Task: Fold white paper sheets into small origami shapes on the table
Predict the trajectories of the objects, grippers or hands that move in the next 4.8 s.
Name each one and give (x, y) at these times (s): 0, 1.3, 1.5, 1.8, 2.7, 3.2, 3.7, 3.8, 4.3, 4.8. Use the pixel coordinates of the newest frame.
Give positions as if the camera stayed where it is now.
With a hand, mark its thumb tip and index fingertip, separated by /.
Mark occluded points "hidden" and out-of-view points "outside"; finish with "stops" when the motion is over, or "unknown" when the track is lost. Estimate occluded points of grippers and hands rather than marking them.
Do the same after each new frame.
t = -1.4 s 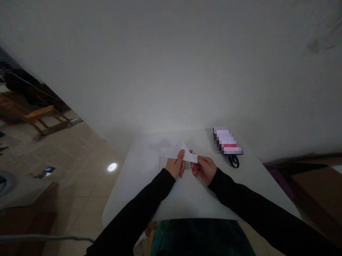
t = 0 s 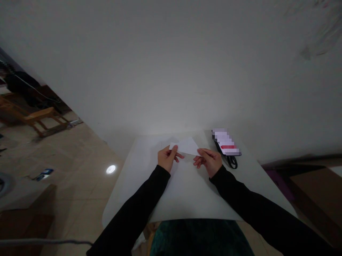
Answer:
white folded origami paper: (188, 147) (189, 149) (189, 148) (189, 149) (186, 145) (183, 153) (186, 156) (186, 156) (189, 159) (191, 151)
left hand: (178, 146)/(179, 147) (181, 150)/(179, 152) (181, 150)/(181, 151) (182, 152)/(181, 158) (172, 145)/(172, 135) (182, 151)/(183, 143) (187, 154)/(186, 144) (186, 154)/(186, 144) (187, 158)/(190, 148) (183, 151)/(176, 154)
right hand: (198, 150)/(196, 152) (199, 149)/(197, 150) (200, 148)/(197, 149) (200, 149)/(196, 148) (199, 149)/(197, 149) (191, 156)/(188, 153) (188, 161)/(187, 156) (189, 160)/(187, 156) (197, 161)/(189, 152) (197, 157)/(192, 148)

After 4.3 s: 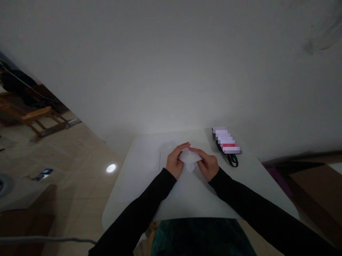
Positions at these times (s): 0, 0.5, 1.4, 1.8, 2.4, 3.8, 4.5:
white folded origami paper: (190, 158) (192, 149) (190, 153) (187, 154) (190, 162) (191, 161) (197, 165)
left hand: (187, 157)/(190, 147) (183, 150)/(176, 153) (186, 154)/(187, 153) (189, 156)/(187, 152) (192, 160)/(188, 154) (185, 153)/(188, 151) (190, 157)/(190, 154)
right hand: (197, 160)/(189, 150) (197, 155)/(192, 146) (200, 150)/(199, 151) (193, 154)/(192, 154) (195, 154)/(193, 155) (195, 152)/(192, 151) (194, 154)/(193, 151)

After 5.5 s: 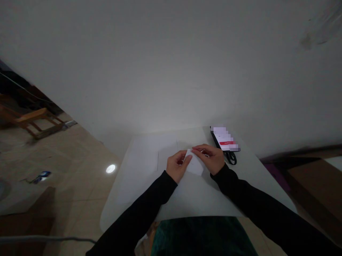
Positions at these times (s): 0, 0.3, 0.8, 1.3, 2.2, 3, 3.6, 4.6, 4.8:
white folded origami paper: (194, 164) (192, 165) (194, 157) (187, 151) (186, 161) (185, 160) (187, 158) (193, 155) (193, 157)
left hand: (191, 157)/(191, 152) (190, 159)/(192, 151) (193, 160)/(187, 145) (184, 152)/(180, 143) (180, 150)/(182, 150) (184, 152)/(182, 155) (183, 151)/(185, 155) (193, 160)/(190, 166) (193, 161)/(191, 163)
right hand: (194, 152)/(193, 150) (192, 153)/(192, 154) (200, 148)/(203, 150) (192, 153)/(190, 155) (190, 155)/(193, 161) (189, 159)/(186, 160) (190, 157)/(189, 160) (198, 148)/(198, 150) (198, 148)/(197, 151)

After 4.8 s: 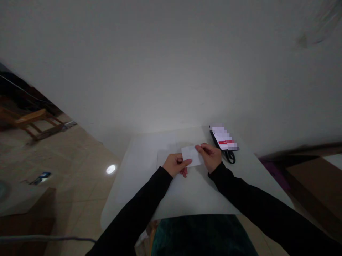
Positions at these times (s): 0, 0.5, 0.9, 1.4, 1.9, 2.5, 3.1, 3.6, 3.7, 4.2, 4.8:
white folded origami paper: (192, 156) (192, 163) (190, 172) (185, 176) (182, 173) (184, 172) (183, 171) (185, 173) (185, 173) (188, 174) (190, 175)
left hand: (192, 160)/(190, 162) (188, 155)/(190, 156) (185, 174)/(186, 169) (186, 184)/(184, 174) (180, 176)/(181, 174) (180, 175)/(181, 175) (177, 170)/(177, 173) (181, 169)/(181, 166) (181, 169)/(181, 166) (184, 170)/(184, 167) (187, 170)/(183, 167)
right hand: (196, 147)/(196, 150) (193, 150)/(192, 153) (187, 157)/(187, 155) (193, 194)/(185, 177) (189, 183)/(187, 180) (190, 174)/(188, 175) (189, 166)/(192, 168) (188, 167)/(193, 169) (188, 167)/(194, 169) (190, 167)/(195, 169) (191, 166)/(196, 169)

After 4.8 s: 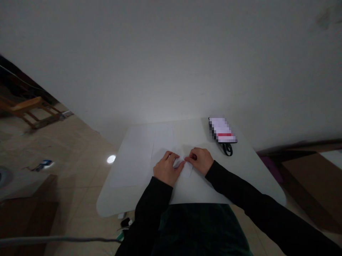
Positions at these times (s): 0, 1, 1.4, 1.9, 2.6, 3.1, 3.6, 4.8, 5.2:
white folded origami paper: (185, 166) (179, 165) (179, 165) (178, 165) (186, 159) (185, 139) (186, 142) (187, 142) (188, 139)
left hand: (182, 162)/(178, 158) (176, 163)/(180, 160) (172, 166)/(180, 160) (172, 166)/(179, 160) (182, 162)/(180, 155) (178, 137)/(176, 134) (176, 137)/(177, 138) (183, 141)/(179, 138) (182, 141)/(181, 140)
right hand: (186, 157)/(191, 160) (187, 167)/(180, 168) (188, 167)/(181, 168) (188, 167)/(180, 168) (186, 157)/(189, 147) (186, 136)/(191, 129) (187, 139)/(191, 134) (188, 140)/(190, 132) (190, 138)/(193, 137)

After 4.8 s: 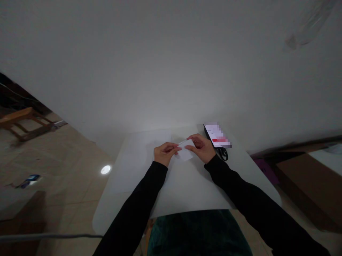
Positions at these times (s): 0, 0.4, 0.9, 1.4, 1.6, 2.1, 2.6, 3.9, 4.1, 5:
white folded origami paper: (185, 149) (186, 147) (186, 151) (186, 150) (187, 150) (188, 150) (186, 150) (183, 157) (183, 157) (184, 146)
left hand: (181, 148)/(177, 146) (180, 149)/(179, 148) (180, 146)/(177, 146) (179, 145)/(178, 141) (182, 148)/(179, 143) (181, 147)/(179, 144) (179, 145)/(177, 139) (188, 153)/(187, 153) (189, 154)/(186, 154) (182, 147)/(179, 146)
right hand: (186, 148)/(188, 140) (188, 145)/(190, 145) (188, 145)/(192, 146) (189, 144)/(197, 145) (190, 143)/(198, 142) (190, 142)/(198, 144) (189, 143)/(190, 143) (185, 147)/(187, 147) (186, 146)/(188, 148) (189, 145)/(188, 144)

